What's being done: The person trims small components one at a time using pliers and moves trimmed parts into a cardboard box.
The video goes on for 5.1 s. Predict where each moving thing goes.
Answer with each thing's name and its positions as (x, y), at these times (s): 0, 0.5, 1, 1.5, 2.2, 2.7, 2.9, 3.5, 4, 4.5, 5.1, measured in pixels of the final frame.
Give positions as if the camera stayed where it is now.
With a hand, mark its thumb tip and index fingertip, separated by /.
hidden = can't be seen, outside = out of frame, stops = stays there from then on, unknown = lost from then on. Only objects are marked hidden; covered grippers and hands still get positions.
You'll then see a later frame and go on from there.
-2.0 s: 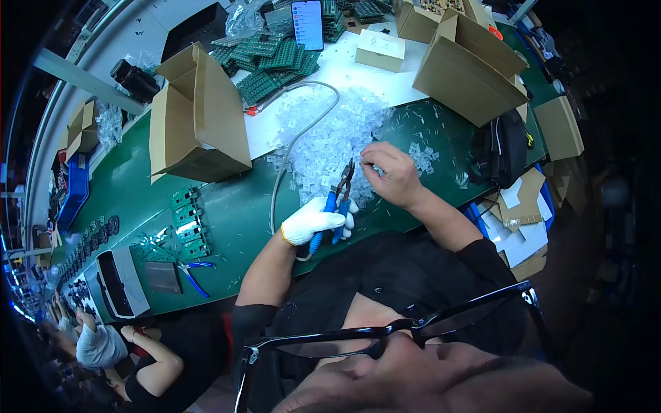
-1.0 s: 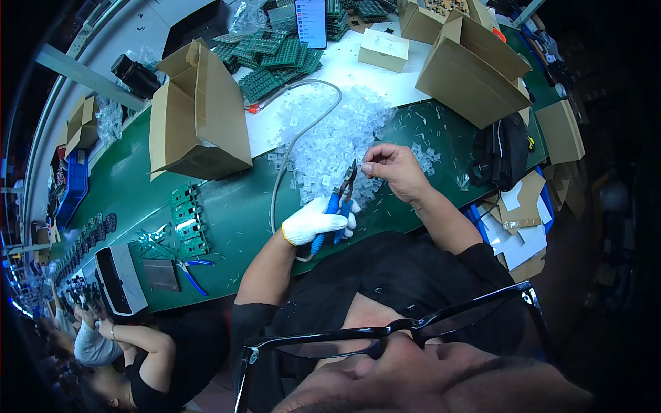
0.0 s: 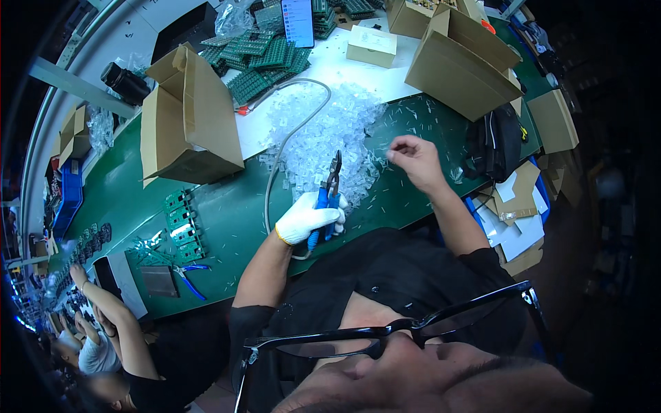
small clear plastic part: hidden (372, 165) (372, 161) (348, 158) (346, 161) (378, 156) (405, 154) hidden hidden hidden hidden
small clear plastic part: hidden hidden hidden hidden hidden hidden hidden (370, 162) (353, 156) (352, 162) (353, 165)
right hand: (387, 158)/(387, 152) (374, 170)/(373, 157) (370, 161)/(366, 154) (353, 156)/(349, 152) (349, 162)/(350, 159) (377, 156)/(377, 153) (409, 156)/(410, 150) (375, 168)/(371, 157) (358, 154)/(353, 150) (353, 163)/(352, 159) (357, 167)/(355, 162)

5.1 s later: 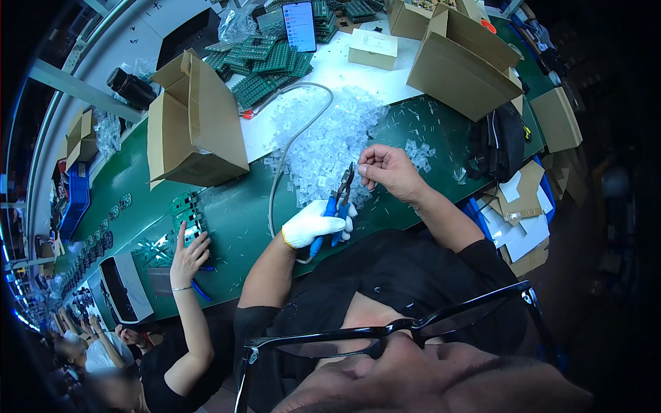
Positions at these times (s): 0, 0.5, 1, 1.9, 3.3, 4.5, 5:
small clear plastic part: (356, 167) (363, 166) (409, 153) hidden hidden hidden hidden
small clear plastic part: hidden hidden hidden hidden (369, 155) (351, 159) (355, 162)
right hand: (360, 169)/(358, 164) (363, 168)/(360, 163) (413, 157)/(411, 149) (359, 173)/(360, 161) (373, 161)/(369, 151) (355, 162)/(353, 156) (357, 163)/(355, 158)

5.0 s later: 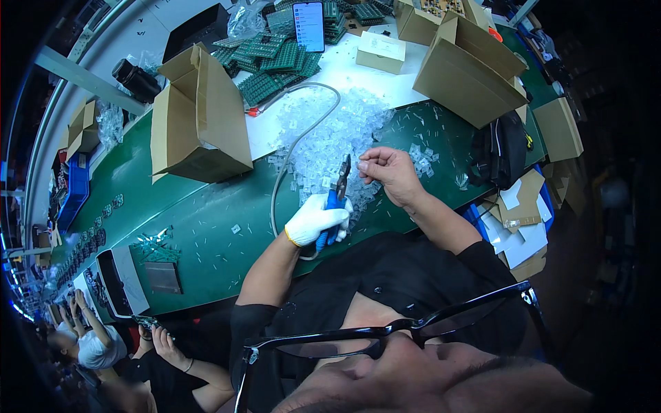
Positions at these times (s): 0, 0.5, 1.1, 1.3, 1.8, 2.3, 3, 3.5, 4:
small clear plastic part: (358, 163) (409, 156) hidden hidden hidden hidden hidden hidden hidden
small clear plastic part: hidden hidden (372, 156) (360, 158) (362, 164) (391, 161) hidden hidden hidden
small clear plastic part: hidden hidden hidden hidden hidden hidden (373, 152) (363, 159) (358, 165)
right hand: (361, 165)/(358, 159) (408, 159)/(409, 148) (375, 156)/(369, 150) (367, 161)/(361, 153) (364, 166)/(365, 159) (391, 160)/(392, 159) (376, 157)/(376, 148) (363, 164)/(365, 145) (363, 169)/(362, 154)

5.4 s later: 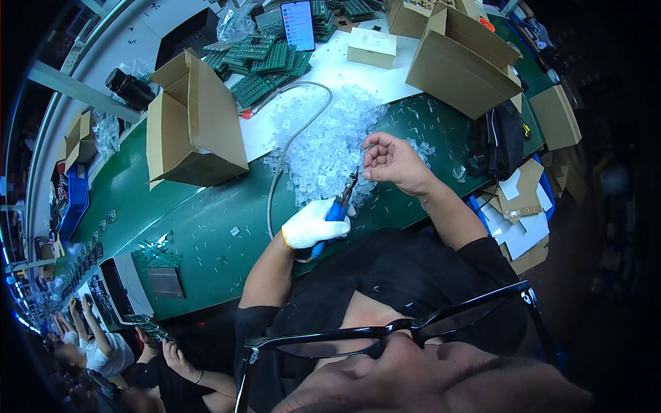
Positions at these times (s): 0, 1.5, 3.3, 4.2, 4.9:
blue-handled cutting pliers: (342, 203) (310, 182) (318, 187) (326, 190) (339, 198)
small clear plastic part: hidden (370, 146) (390, 152) hidden hidden
small clear plastic part: hidden hidden hidden (369, 148) (355, 162)
left hand: (348, 227)/(350, 217) (314, 212)/(333, 190) (322, 216)/(339, 201) (331, 218)/(344, 204) (348, 222)/(351, 210)
right hand: (365, 174)/(361, 150) (374, 152)/(370, 142) (390, 158)/(392, 149) (371, 151)/(364, 141) (359, 162)/(357, 153)

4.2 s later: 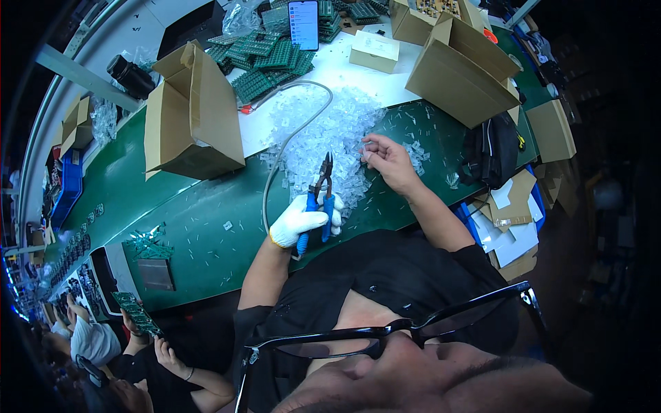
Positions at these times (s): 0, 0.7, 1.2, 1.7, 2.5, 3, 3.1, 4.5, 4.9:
blue-handled cutting pliers: (321, 190) (333, 198) (325, 192) (318, 189) (329, 192) stops
small clear plastic part: (366, 151) (352, 164) (360, 163) (388, 155) hidden hidden hidden hidden hidden
small clear plastic part: hidden hidden hidden hidden (359, 154) (346, 163) (346, 164) hidden hidden
left hand: (325, 217)/(338, 204) (341, 222)/(344, 211) (331, 219)/(338, 210) (324, 218)/(334, 203) (334, 216)/(343, 209) (338, 219)/(342, 211) (339, 221)/(340, 214) (330, 222)/(339, 212) (331, 222)/(340, 213)
right hand: (367, 153)/(361, 143) (355, 164)/(353, 155) (362, 164)/(363, 160) (392, 156)/(392, 146) (359, 155)/(361, 142) (349, 167)/(349, 151) (348, 168)/(350, 152) (367, 155)/(364, 145) (365, 155)/(362, 143)

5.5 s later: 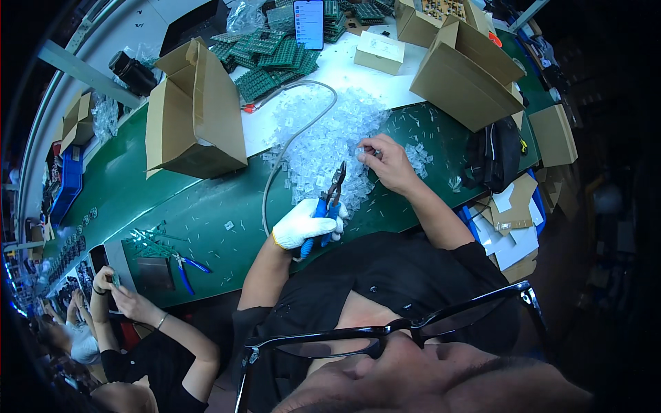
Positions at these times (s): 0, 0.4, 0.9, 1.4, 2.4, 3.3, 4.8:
blue-handled cutting pliers: (332, 197) (333, 197) (333, 197) (334, 196) (334, 197) (333, 196) (319, 188)
small clear plastic part: (362, 152) (360, 154) (349, 164) (357, 163) (353, 160) (352, 159) hidden
left hand: (334, 224)/(343, 215) (337, 224)/(343, 214) (338, 219)/(343, 212) (340, 221)/(344, 211) (343, 221)/(342, 216) (342, 219)/(345, 214) (327, 215)/(335, 203)
right hand: (362, 157)/(360, 146) (362, 155)/(353, 146) (353, 167)/(348, 156) (361, 165)/(351, 159) (356, 165)/(354, 150) (356, 163)/(354, 151) (390, 164)/(395, 145)

